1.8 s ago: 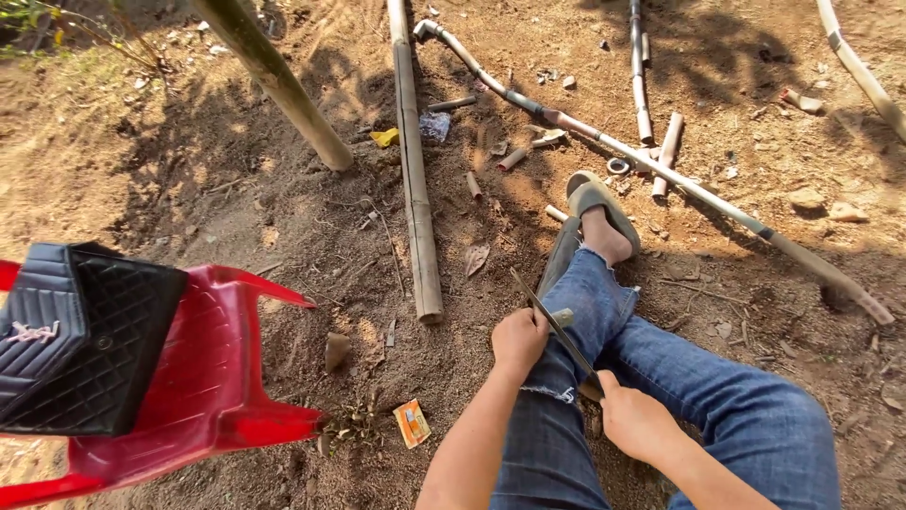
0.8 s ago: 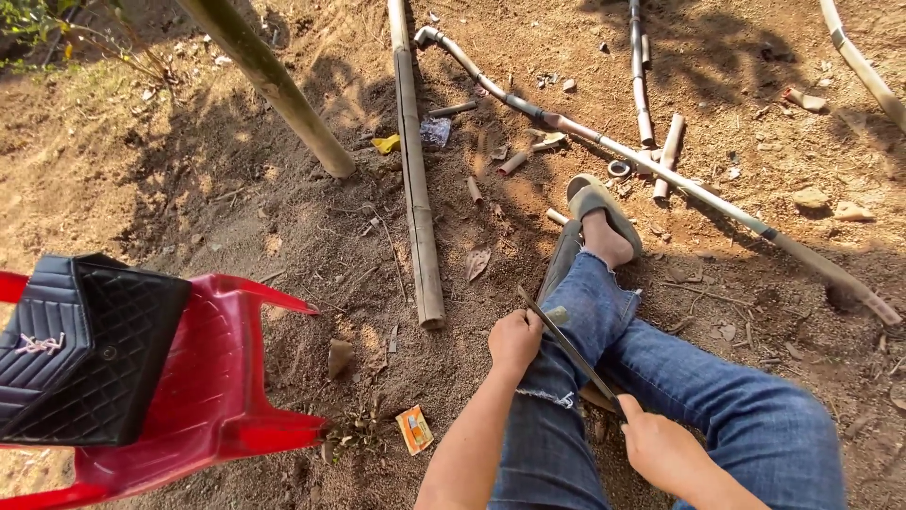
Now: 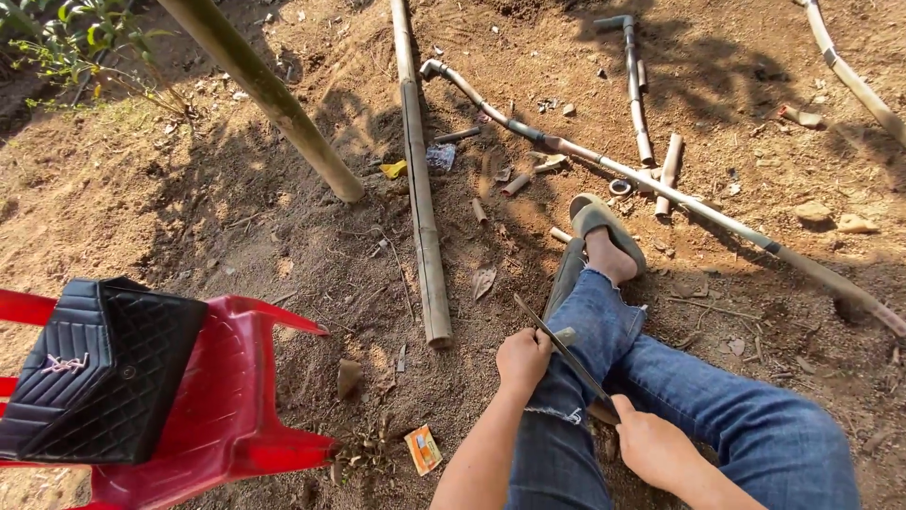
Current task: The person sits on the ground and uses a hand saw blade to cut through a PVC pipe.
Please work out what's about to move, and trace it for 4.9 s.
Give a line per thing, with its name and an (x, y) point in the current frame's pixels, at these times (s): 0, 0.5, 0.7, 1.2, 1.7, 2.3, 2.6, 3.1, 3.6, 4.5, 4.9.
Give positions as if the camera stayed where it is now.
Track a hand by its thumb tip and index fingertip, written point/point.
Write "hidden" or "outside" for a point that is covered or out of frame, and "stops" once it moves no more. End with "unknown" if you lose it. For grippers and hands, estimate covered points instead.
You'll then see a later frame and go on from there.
hand saw with black handle: (576, 367) (568, 359) (585, 379) (582, 374) (576, 368) (584, 380) (566, 355) (569, 357) (573, 360) (610, 366) (603, 363)
short gray PVC pipe: (556, 340) (557, 338) (553, 335) (553, 331) (551, 331) (554, 333) (556, 336) (558, 335) (559, 332) (555, 320) (557, 320)
left hand: (541, 332)/(536, 349) (540, 332)/(535, 349) (536, 330)/(531, 347) (535, 326)/(530, 344) (534, 326)/(530, 345) (536, 328)/(532, 346) (540, 331)/(535, 348) (543, 328)/(536, 348) (544, 324)/(536, 344) (539, 312)/(543, 330) (550, 333)/(549, 328)
right hand: (622, 430)/(621, 411) (606, 418)/(607, 397) (635, 455)/(637, 428) (633, 450)/(634, 425) (626, 440)/(626, 415) (638, 463)/(637, 436) (606, 414)/(608, 393) (610, 422)/(613, 397) (613, 429)/(616, 407) (658, 459)/(656, 432) (654, 452)/(649, 407)

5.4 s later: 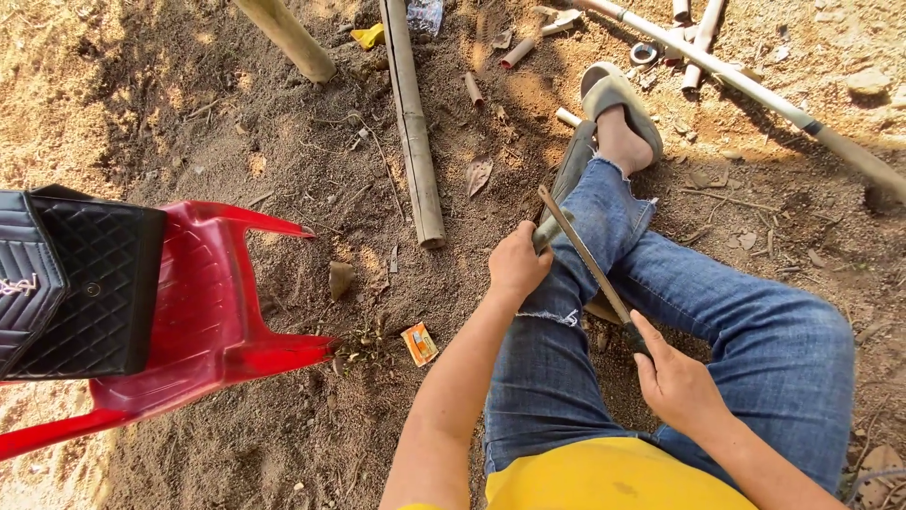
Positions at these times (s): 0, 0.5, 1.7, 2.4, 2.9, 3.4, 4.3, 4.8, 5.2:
hand saw with black handle: (597, 276) (588, 272) (582, 277) (564, 255) (567, 260) (564, 268) (562, 284) stops
short gray PVC pipe: (548, 231) (552, 217) (551, 225) (551, 225) (551, 232) (552, 244) (536, 248) stops
left hand: (544, 247)/(532, 240) (541, 241)/(531, 233) (538, 245)/(531, 241) (541, 245)/(533, 240) (539, 246)/(530, 246) (544, 261)/(534, 259) (527, 254)/(519, 260) stops
right hand: (641, 362)/(638, 312) (634, 356)/(631, 308) (639, 354)/(616, 304) (610, 314)/(597, 273) (607, 327)/(605, 278) (598, 330)/(595, 283) (606, 350)/(599, 304) (604, 346)/(596, 299) (610, 352)/(604, 304)

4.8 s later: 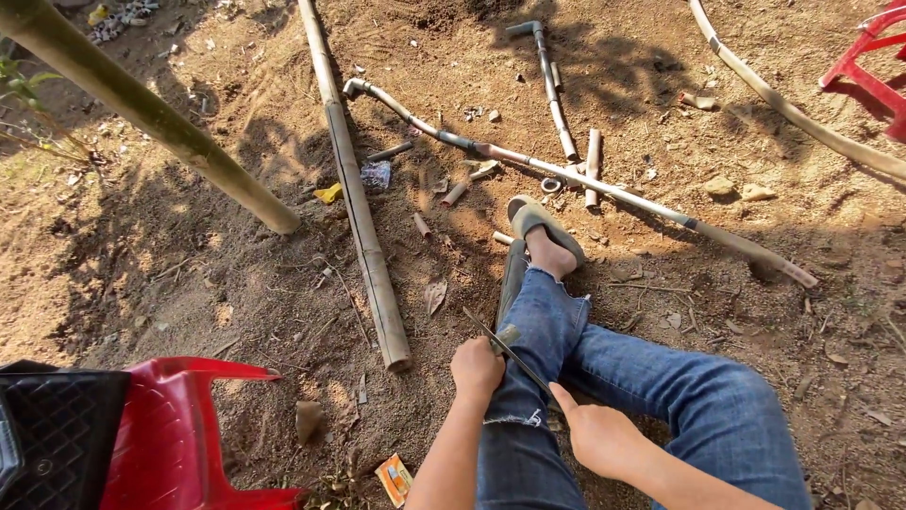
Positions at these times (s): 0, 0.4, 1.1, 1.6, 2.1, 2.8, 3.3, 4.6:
hand saw with black handle: (524, 367) (529, 369) (527, 364) (528, 364) (534, 368) (515, 349) (517, 349) (528, 360)
right hand: (577, 429)/(561, 381) (584, 433)/(569, 385) (578, 420)/(565, 376) (579, 421)/(566, 374) (588, 429)/(574, 383) (563, 400)/(551, 359) (562, 401)/(550, 360) (582, 421)/(569, 373)

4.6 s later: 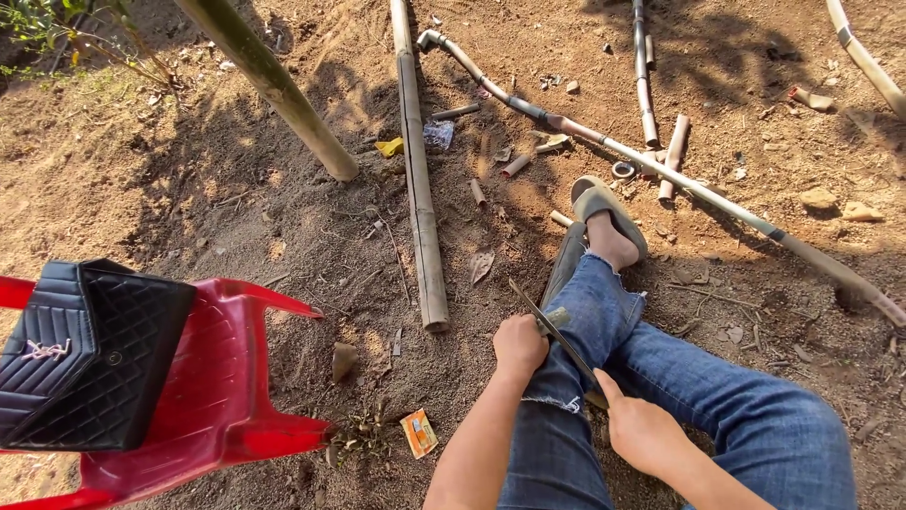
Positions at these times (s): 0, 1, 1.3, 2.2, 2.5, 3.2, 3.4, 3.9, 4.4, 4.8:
right hand: (616, 418)/(609, 368) (608, 407)/(598, 362) (606, 404)/(598, 359) (624, 429)/(615, 380) (598, 399)/(591, 353) (623, 426)/(616, 378) (610, 405)/(604, 360) (616, 411)/(609, 365) (617, 414)/(607, 366) (627, 427)/(619, 378)

